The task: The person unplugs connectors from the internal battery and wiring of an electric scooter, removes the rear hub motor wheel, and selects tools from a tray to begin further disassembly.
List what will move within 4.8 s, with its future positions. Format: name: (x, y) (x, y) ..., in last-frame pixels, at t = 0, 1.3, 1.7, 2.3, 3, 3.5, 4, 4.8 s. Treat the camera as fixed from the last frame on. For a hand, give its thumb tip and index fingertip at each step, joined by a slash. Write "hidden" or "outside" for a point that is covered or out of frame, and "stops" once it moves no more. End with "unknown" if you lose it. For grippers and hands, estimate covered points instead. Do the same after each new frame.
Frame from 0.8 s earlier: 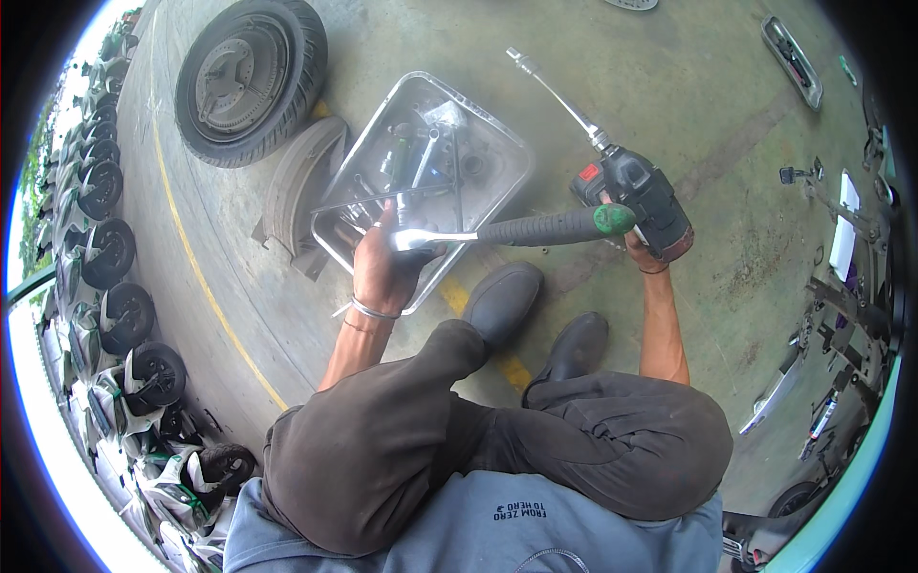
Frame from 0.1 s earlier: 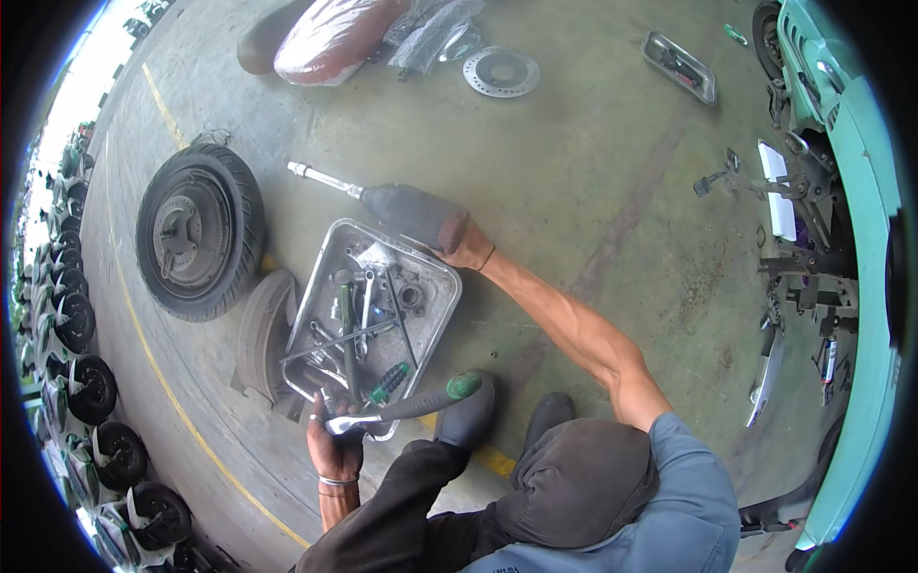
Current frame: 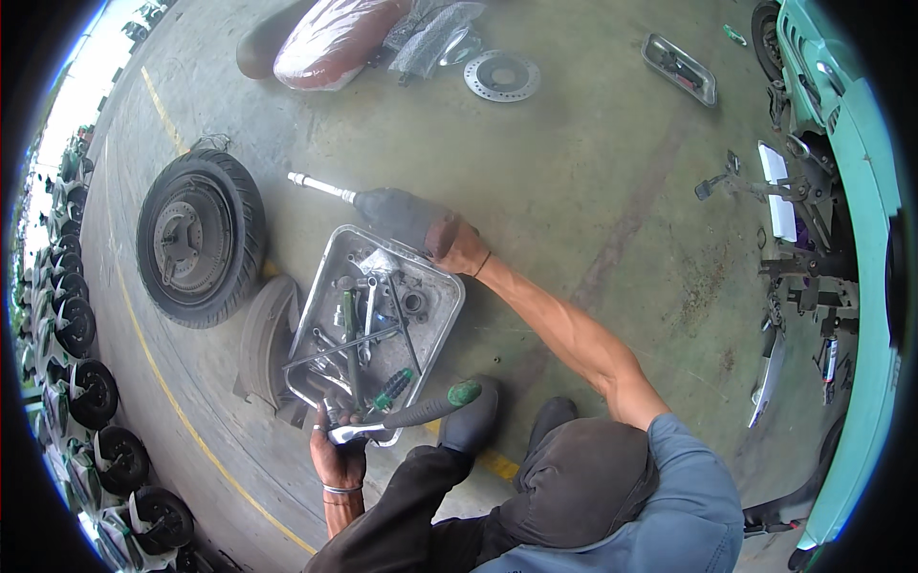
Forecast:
cordless impact wrench with extension: (396, 215) (415, 200) stops
ratchet wrench with black and green handle: (406, 417) (448, 385) (429, 393) (444, 384) (452, 376) (413, 387) (350, 427) (377, 390)
silver spanner: (370, 307) (370, 307) (370, 307) (370, 307) (370, 307) (370, 307) (365, 326) (503, 329)
left hand: (314, 408)/(330, 397) (359, 335)/(395, 317) (343, 341)/(379, 325) (371, 353)/(401, 309) (397, 342)/(415, 313) (386, 341)/(387, 360) (356, 438)/(340, 403) (378, 381)/(388, 351)
right hand: (411, 237)/(400, 215) (483, 422)/(459, 383) (460, 425)/(440, 388) (476, 419)/(449, 392) (469, 413)/(458, 371) (448, 395)/(444, 369) (364, 301)/(374, 283) (495, 262)/(485, 265)

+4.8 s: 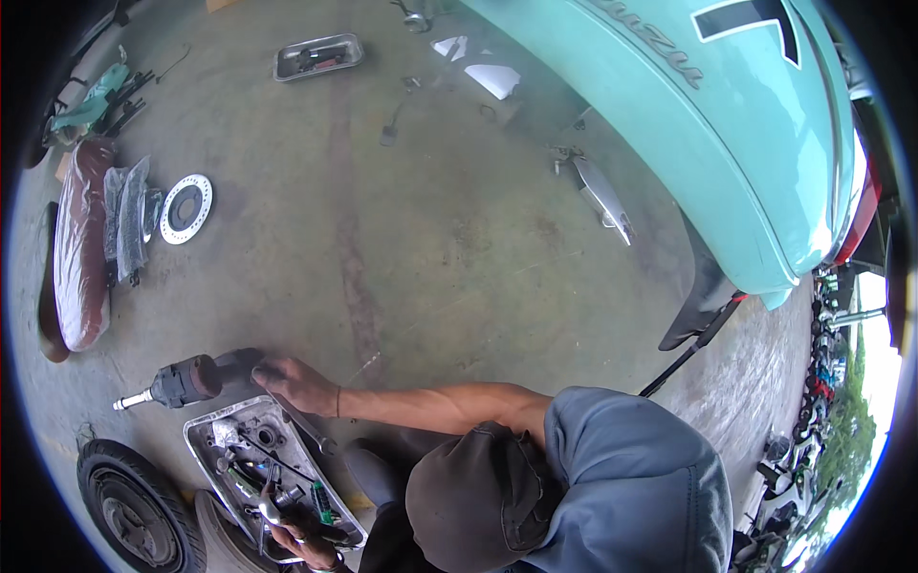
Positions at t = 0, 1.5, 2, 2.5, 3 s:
ratchet wrench with black and green handle: (291, 527) (328, 273) (404, 202) (529, 217) (580, 166)
silver spanner: (298, 420) hidden hidden (452, 250) (452, 250)
left hand: (281, 522)/(272, 495) (352, 113)/(342, 165) (444, 120)/(441, 115) (559, 118)/(527, 85) (580, 93)/(580, 91)
right hand: (256, 378)/(260, 382) (443, 184)/(438, 183) (522, 180)/(512, 178) (532, 220)/(507, 219) (568, 185)/(556, 200)

